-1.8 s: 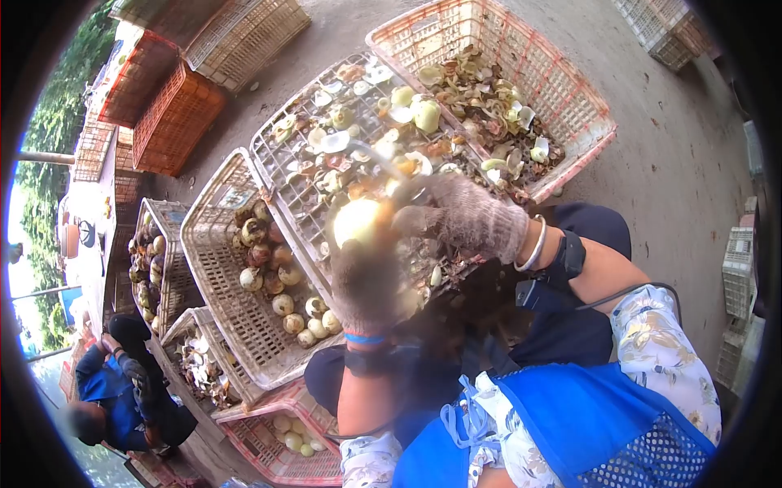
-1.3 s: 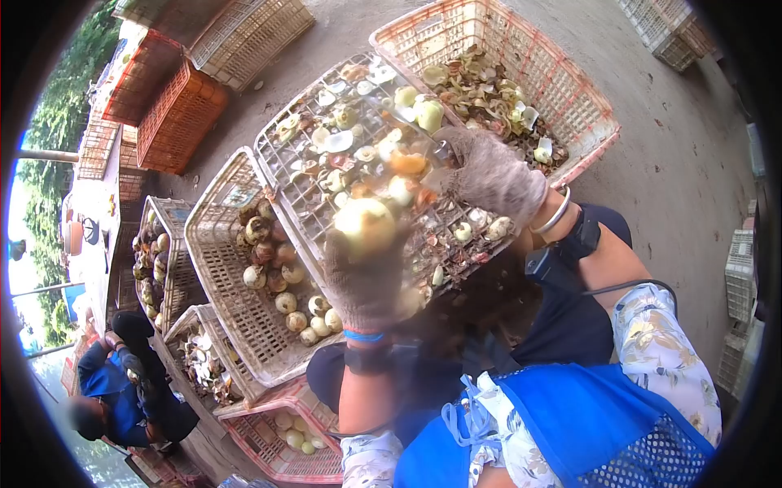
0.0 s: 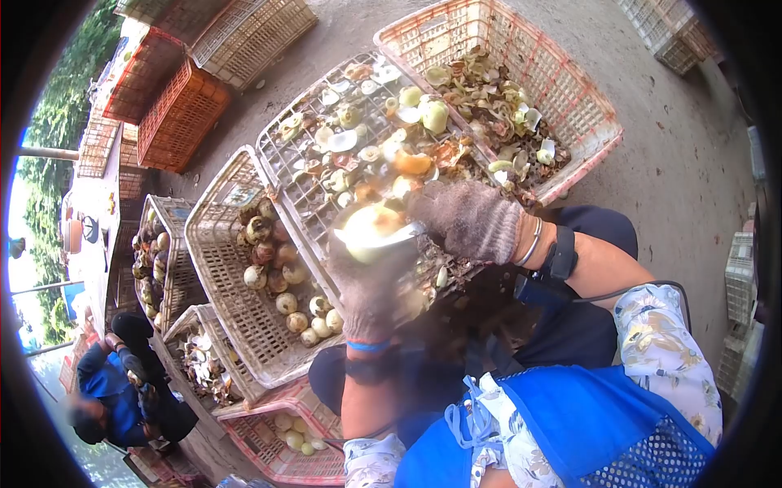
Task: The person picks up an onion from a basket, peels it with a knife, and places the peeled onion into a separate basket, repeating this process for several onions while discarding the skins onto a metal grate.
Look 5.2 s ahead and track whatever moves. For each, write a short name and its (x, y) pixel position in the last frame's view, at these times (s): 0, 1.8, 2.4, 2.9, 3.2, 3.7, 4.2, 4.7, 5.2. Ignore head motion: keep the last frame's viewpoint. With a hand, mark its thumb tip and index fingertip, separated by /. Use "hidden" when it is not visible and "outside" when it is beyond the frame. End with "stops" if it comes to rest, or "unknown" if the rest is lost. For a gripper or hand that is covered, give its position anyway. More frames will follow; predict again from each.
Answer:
curved knife: (393, 238) (370, 199) (410, 193) (412, 188) (395, 211) (402, 213) (392, 256) (386, 249) (382, 247)
pale yellow onion: (373, 232) (378, 222) (382, 238) (341, 234) (332, 233) (357, 237) (324, 257) (342, 241) (322, 233)
left hand: (413, 247)/(369, 207) (392, 238)/(382, 210) (400, 237)/(366, 215) (316, 256)/(341, 220) (294, 260)/(327, 222) (381, 251)/(339, 213) (343, 268)/(311, 230) (363, 241)/(343, 229) (285, 250)/(331, 222)
right hand: (432, 222)/(422, 212) (392, 246)/(389, 180) (399, 211)/(401, 200) (403, 203)/(405, 179) (402, 234)/(393, 206) (404, 243)/(393, 219) (407, 280)/(398, 265) (402, 284)/(399, 268) (428, 257)/(413, 225)

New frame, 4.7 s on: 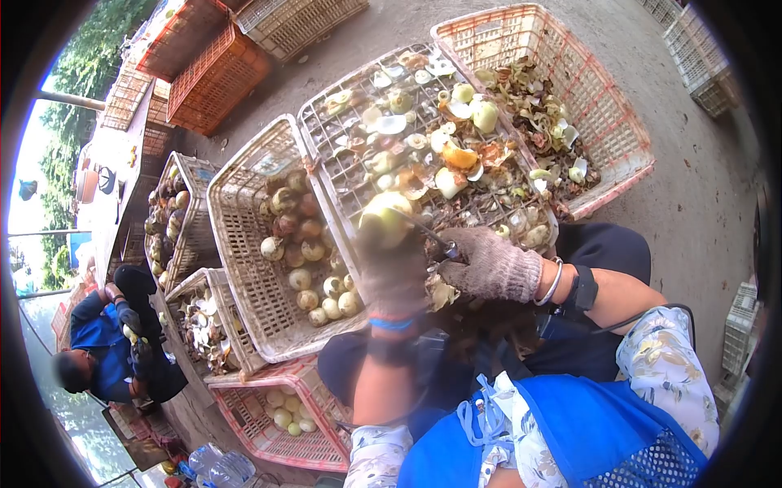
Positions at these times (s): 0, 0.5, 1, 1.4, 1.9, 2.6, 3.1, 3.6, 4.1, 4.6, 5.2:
curved knife: (430, 234) (427, 231) (419, 234) (459, 175) (444, 181) (403, 230) (411, 214) (442, 240) (470, 129) (437, 180) (456, 196)
pale yellow onion: (386, 220) (373, 207) (366, 214) (386, 222) (413, 243) (412, 230) (423, 243) (428, 258) (395, 233) (421, 230) (419, 237)
left hand: (410, 222)/(388, 209) (332, 218)/(382, 198) (343, 235)/(377, 225) (396, 222)/(394, 204) (422, 238)/(433, 221) (439, 256)/(426, 225) (442, 262)/(433, 236) (445, 266)/(442, 244) (428, 248)/(397, 202) (450, 249)/(399, 202) (434, 244)/(404, 201)
right hand: (442, 271)/(439, 255) (471, 249)/(461, 214) (470, 239)/(454, 202) (450, 207)/(451, 183) (458, 222)/(435, 214) (441, 242)/(421, 213) (451, 238)/(436, 217) (451, 267)/(439, 245) (456, 171)/(457, 157) (445, 249)/(434, 237) (447, 210)/(435, 203)

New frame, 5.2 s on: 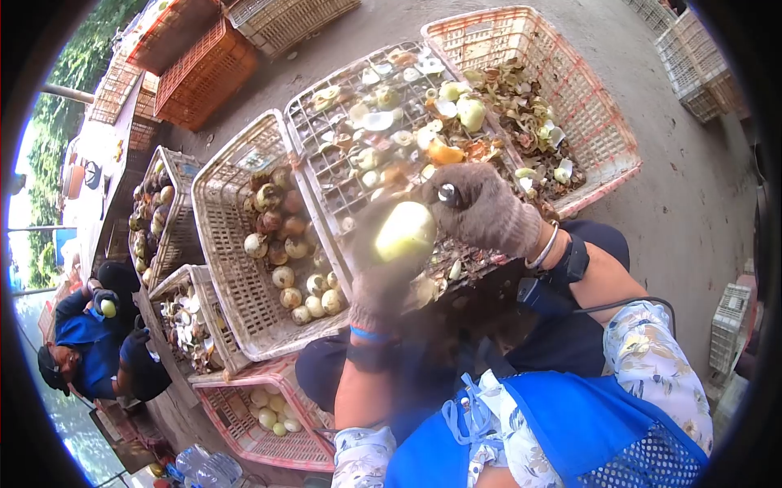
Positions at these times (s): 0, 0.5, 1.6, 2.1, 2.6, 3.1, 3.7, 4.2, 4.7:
curved knife: (442, 192) (409, 158) (442, 117) (444, 136) (416, 215) (436, 154) (418, 199) (431, 211) (432, 190)
pale yellow onion: (404, 232) (378, 233) (364, 228) (402, 211) (405, 210) (397, 218) (397, 220) (398, 220) (415, 226)
left hand: (420, 238)/(390, 196) (400, 243)/(373, 203) (410, 231)/(381, 200) (405, 223)/(377, 184) (400, 222)/(397, 199) (423, 227)/(394, 193) (401, 220)/(390, 204) (412, 237)/(396, 205) (441, 239)/(408, 185)
right hand: (433, 205)/(422, 198) (410, 217)/(405, 215) (448, 155)/(448, 140) (437, 211)/(417, 189) (439, 229)/(416, 193) (426, 194)/(419, 159) (410, 238)/(409, 198) (419, 220)/(414, 184) (429, 231)/(411, 202)

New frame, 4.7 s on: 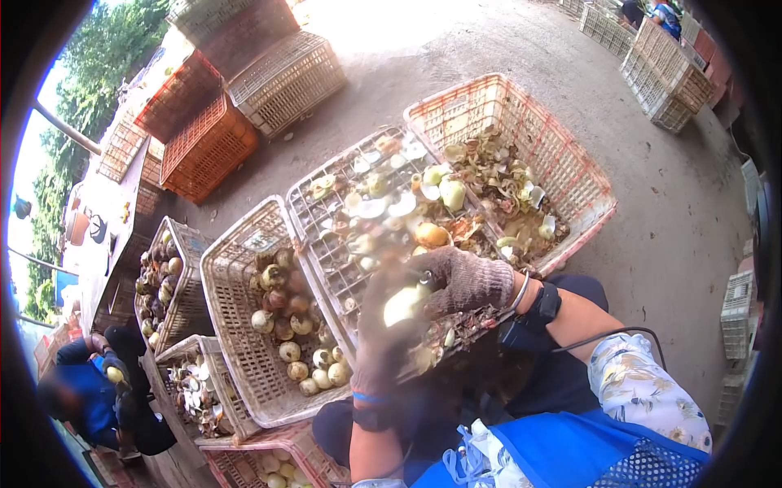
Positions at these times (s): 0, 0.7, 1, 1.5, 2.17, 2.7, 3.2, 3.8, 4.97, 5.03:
curved knife: (418, 276) (473, 243) (488, 234) (507, 222) (497, 217) (496, 277) (481, 407) (367, 315) (371, 288) (382, 288)
pale yellow onion: (406, 306) (222, 404) hidden hidden hidden hidden hidden hidden hidden hidden
small whitish onion: hidden hidden hidden hidden hidden (247, 335) (351, 459) (303, 307) (325, 296) (325, 297)
left hand: (427, 316)/(398, 271) (227, 414)/(205, 390) (266, 459)/(244, 464) (284, 340)/(278, 334) (316, 356)/(314, 349) (232, 334)/(245, 326) (391, 467)/(366, 450) (285, 333)/(301, 300) (342, 304)/(330, 281) (328, 303)/(328, 281)
right hand: (418, 310)/(402, 287) (496, 174)/(501, 154) (493, 216)/(503, 190) (504, 245)/(512, 245) (488, 230)/(507, 218) (579, 214)/(585, 202) (487, 419)/(479, 394) (402, 327)/(393, 304) (389, 319)/(391, 309) (390, 313)/(393, 300)

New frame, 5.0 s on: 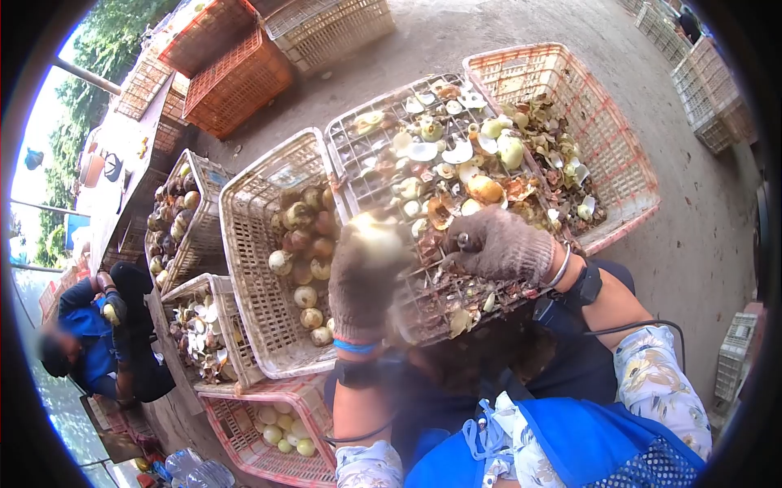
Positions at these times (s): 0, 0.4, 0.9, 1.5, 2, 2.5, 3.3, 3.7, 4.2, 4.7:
curved knife: (442, 237) (458, 224) (482, 172) (484, 137) (471, 179) (428, 253) (450, 171) (461, 183) (432, 262) (428, 263)
small whitish onion: (375, 239) (422, 238) (413, 243) (433, 260) (424, 242) (409, 239) (419, 255) (424, 244) stops
left hand: (380, 246)/(379, 221) (431, 252)/(418, 223) (437, 263)/(416, 222) (465, 293)/(430, 223) (460, 271)/(412, 211) (448, 253)/(409, 211) (437, 269)/(421, 225) (444, 262)/(410, 208) (440, 260)/(417, 227) (435, 281)/(424, 247)
right hand: (448, 266)/(452, 252) (447, 243)/(441, 222) (466, 201)/(464, 160) (498, 154)/(503, 117) (452, 232)/(443, 212) (470, 245)/(445, 217) (474, 189)/(474, 182) (448, 242)/(440, 222) (458, 261)/(434, 217) (456, 257)/(434, 222)

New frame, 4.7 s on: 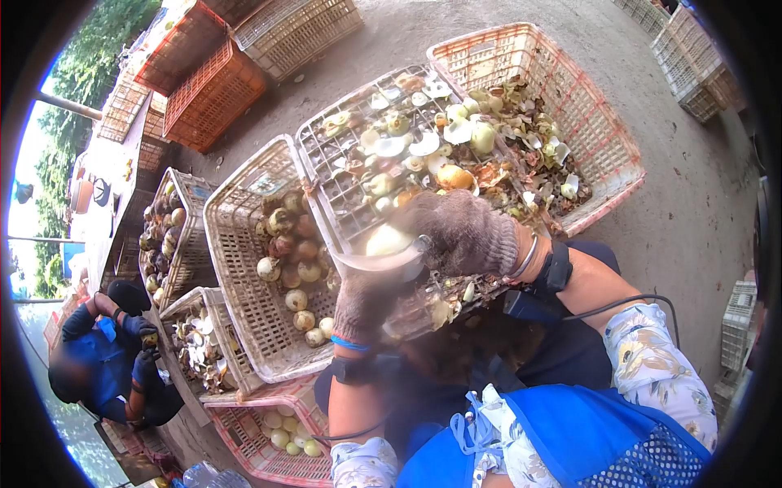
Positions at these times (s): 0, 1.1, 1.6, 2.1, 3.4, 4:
curved knife: (389, 260) (432, 144) (457, 162) (377, 222) (391, 242) (407, 215)
large brownish onion: hidden (273, 243) (276, 223) (275, 228) (337, 246) (379, 245)
left hand: (403, 277)/(392, 243) (272, 242)/(258, 233) (286, 220)/(276, 219) (308, 240)/(271, 217) (350, 257)/(329, 230) (392, 252)/(385, 218)
right hand: (417, 252)/(391, 219) (439, 161)/(430, 137) (461, 183)/(455, 154) (399, 251)/(391, 218) (423, 227)/(408, 213) (394, 250)/(391, 213)

